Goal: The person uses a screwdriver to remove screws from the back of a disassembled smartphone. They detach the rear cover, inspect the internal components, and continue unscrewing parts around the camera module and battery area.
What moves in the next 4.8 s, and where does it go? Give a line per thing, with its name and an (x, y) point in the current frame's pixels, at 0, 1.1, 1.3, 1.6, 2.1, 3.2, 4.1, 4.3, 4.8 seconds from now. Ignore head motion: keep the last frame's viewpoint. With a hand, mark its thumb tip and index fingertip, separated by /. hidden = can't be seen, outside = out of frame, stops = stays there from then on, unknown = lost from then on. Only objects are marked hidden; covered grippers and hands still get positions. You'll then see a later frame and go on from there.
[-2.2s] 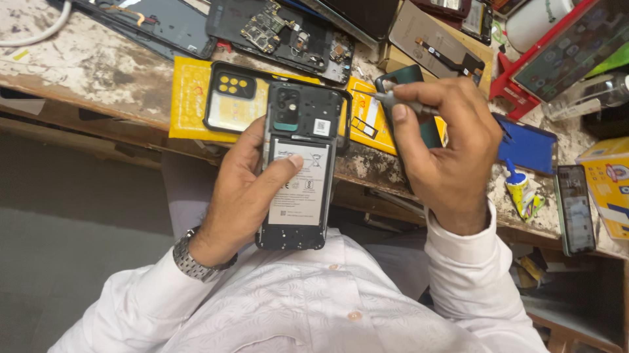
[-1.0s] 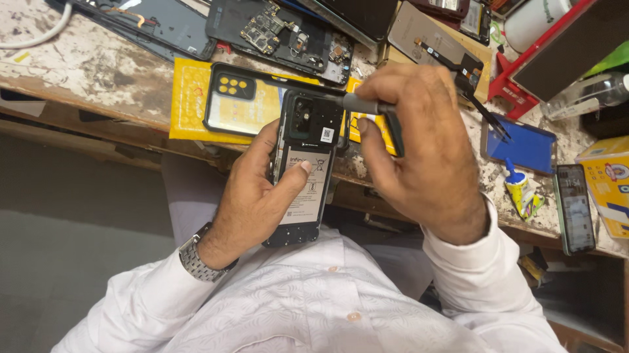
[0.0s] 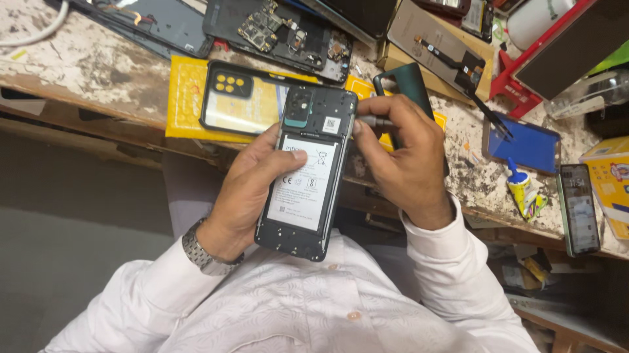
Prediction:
opened smartphone with exposed battery: (306, 172) (304, 171) (306, 171) (306, 174) (301, 179) (282, 176) (294, 177) stops
silver precision screwdriver: (378, 121) (471, 95) (399, 118) (348, 126) (339, 115) (345, 103) (328, 172) (332, 170) (434, 113)
black motherboard cover plate: (318, 111) (316, 122) (320, 124) (323, 129) (321, 136) (294, 124) (311, 120) (312, 121) (307, 124)
small teal and black camera lens cover: (297, 107) (304, 119) (311, 121) (313, 124) hidden hidden hidden hidden hidden
left hand: (301, 155)/(317, 128) (306, 168)/(305, 118) (307, 171)/(308, 123) (307, 175)/(305, 118) (309, 182)/(309, 131) (279, 174)/(282, 120) (295, 177)/(298, 125) stops
right hand: (358, 126)/(363, 114) (512, 59)/(472, 80) (345, 141)/(362, 106) (309, 153)/(319, 101) (312, 161)/(333, 104) (327, 121)/(324, 104) (321, 166)/(288, 124) (331, 168)/(295, 126) (487, 78)/(423, 108)

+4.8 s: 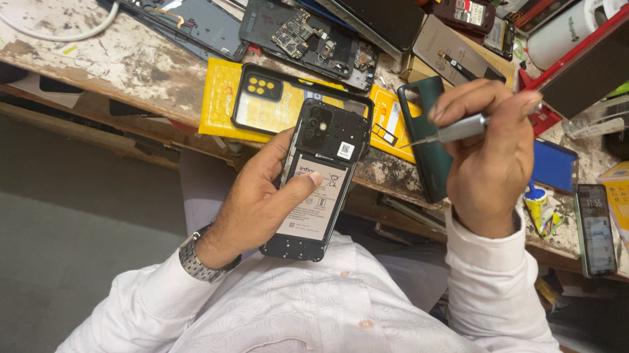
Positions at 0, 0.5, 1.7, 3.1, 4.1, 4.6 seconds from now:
opened smartphone with exposed battery: (314, 180) (309, 177) (308, 177) (301, 175) (320, 166) (319, 168)
silver precision screwdriver: (462, 128) (383, 130) (355, 115) (409, 107) (425, 138) (418, 138)
black motherboard cover plate: (332, 131) (323, 129) (322, 130) (307, 111) (325, 113) (327, 116)
left hand: (316, 179)/(320, 130) (313, 174)/(315, 131) (311, 173)/(314, 129) (293, 161)/(306, 129) (316, 165)/(319, 120) (317, 167)/(319, 123)
right hand: (519, 98)/(450, 123) (380, 138)/(404, 123) (354, 122)/(362, 102) (404, 106)/(409, 93) (428, 141)/(441, 132) (416, 139)/(429, 133)

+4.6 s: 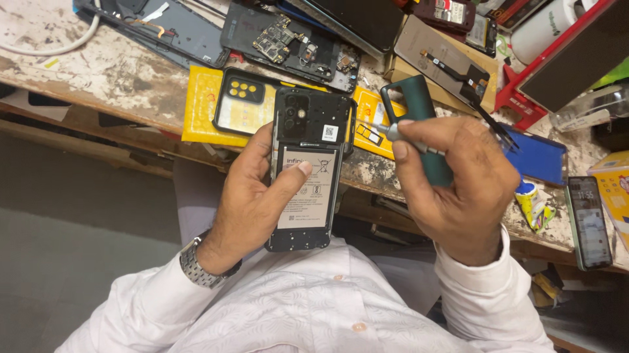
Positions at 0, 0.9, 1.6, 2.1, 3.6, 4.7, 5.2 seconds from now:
silver precision screwdriver: (401, 135) (380, 119) (406, 89) (397, 106) (402, 112) (389, 102) (395, 103)
black motherboard cover plate: (313, 118) (323, 125) (309, 122) (320, 111) (319, 112) (312, 111) (308, 109)
left hand: (305, 169)/(305, 125) (313, 172)/(311, 126) (305, 165)/(296, 119) (314, 156)/(312, 111) (311, 164)/(311, 116) (306, 163)/(301, 114) (301, 160)/(294, 109)
right hand: (400, 137)/(412, 130) (385, 136)/(391, 118) (393, 109)/(414, 71) (385, 109)/(393, 96) (401, 116)/(409, 106) (395, 107)/(407, 83) (400, 113)/(401, 103)

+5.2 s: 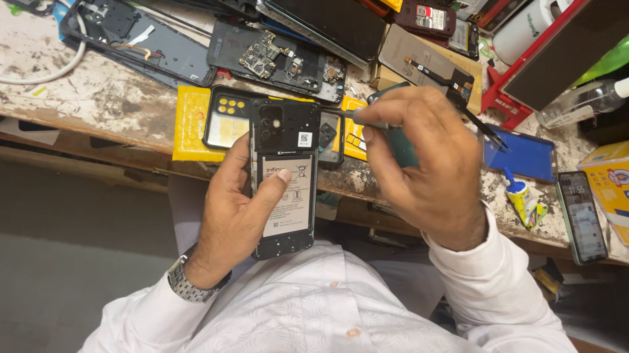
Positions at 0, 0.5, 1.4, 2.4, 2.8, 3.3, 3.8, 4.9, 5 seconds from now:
opened smartphone with exposed battery: (285, 178) (284, 180) (286, 180) (289, 183) (288, 180) (294, 180) (297, 184) (282, 193) (267, 196)
silver precision screwdriver: (366, 119) (372, 125) (355, 122) (355, 130) (388, 129) (417, 133) (336, 177) (385, 81) (387, 72)
black motherboard cover plate: (287, 126) (285, 126) (286, 130) (289, 122) (286, 120) (295, 128) (303, 137) (322, 71) (326, 67)
left hand: (284, 176)/(273, 127) (282, 175)/(277, 128) (287, 178)/(281, 132) (279, 167)/(294, 135) (279, 166)/(288, 132) (292, 175)/(291, 132) (300, 180)/(298, 140) (281, 190)/(279, 147) (264, 191)/(261, 149)
right hand: (373, 128)/(371, 118) (372, 129)/(379, 121) (360, 132)/(366, 114) (339, 136)/(340, 123) (378, 136)/(392, 123) (372, 133)/(381, 107) (338, 177)/(318, 123) (369, 71)/(356, 55) (369, 62)/(356, 53)

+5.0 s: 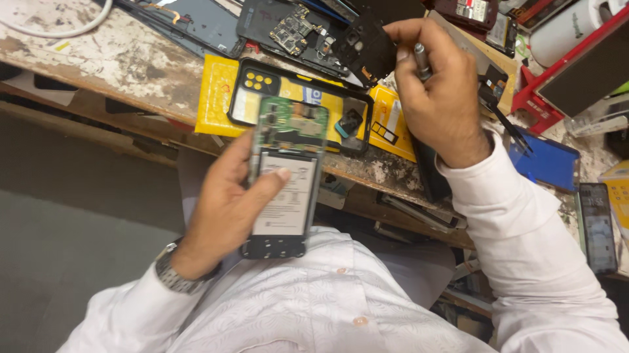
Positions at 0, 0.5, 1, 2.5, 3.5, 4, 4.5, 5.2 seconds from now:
opened smartphone with exposed battery: (285, 178) (265, 174) (284, 175) (328, 159) (354, 169) (342, 159) (323, 150) (308, 146)
silver precision screwdriver: (423, 62) (347, 82) (464, 93) (436, 178) (484, 232) (420, 256) (376, 281) (334, 280)
dark green phone back cover: (428, 167) (428, 167) (447, 148) (370, 143) (434, 139) (341, 191) (335, 185) (308, 191)
black motherboard cover plate: (366, 49) (320, 91) (307, 86) stops
left hand: (283, 174)/(283, 130) (262, 174)/(257, 125) (279, 170)/(277, 125) (354, 158)/(342, 110) (356, 167)/(327, 107) (348, 183)/(351, 153) (317, 169)/(327, 158) (325, 192)/(308, 164)
right hand: (404, 50)/(392, 39) (341, 82)/(323, 68) (442, 84)/(437, 72) (420, 175)/(391, 157) (448, 186)/(477, 183) (385, 233)/(379, 240) (365, 225)/(352, 221) (333, 227)/(328, 219)

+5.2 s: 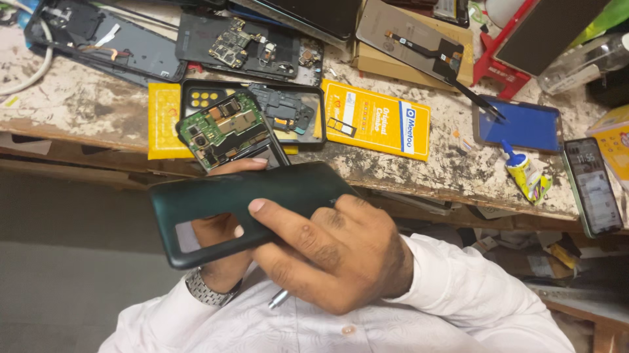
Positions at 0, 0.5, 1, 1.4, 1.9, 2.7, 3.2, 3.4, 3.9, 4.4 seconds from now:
opened smartphone with exposed battery: (248, 165) (266, 170) (259, 177) (240, 175) (252, 158) (257, 177) (268, 170) (267, 171) (256, 178) (255, 180)
silver precision screwdriver: (281, 298) (319, 255) (371, 153) (353, 148) (279, 196) (280, 193) (272, 208) (274, 211) (280, 205) (283, 211)
dark green phone back cover: (254, 211) (264, 190) (315, 105) (303, 99) (249, 118) (245, 125) (240, 130) (240, 131) (250, 132) (249, 131)
left hand: (274, 207)/(253, 183) (274, 178)/(273, 163) (263, 174)/(228, 125) (257, 179)/(233, 128) (274, 179)/(240, 129) (228, 177)/(266, 138) (239, 181)/(272, 143) (237, 177)/(269, 137) (227, 182)/(240, 127) (229, 182)/(237, 127)
right hand: (277, 244)/(267, 238) (283, 215)/(282, 210) (327, 111)/(332, 112) (315, 108)/(319, 108) (267, 158)/(251, 147) (261, 159)/(254, 152) (260, 173)/(243, 162) (262, 177)/(244, 164) (268, 174)/(255, 163) (275, 181)/(252, 161)

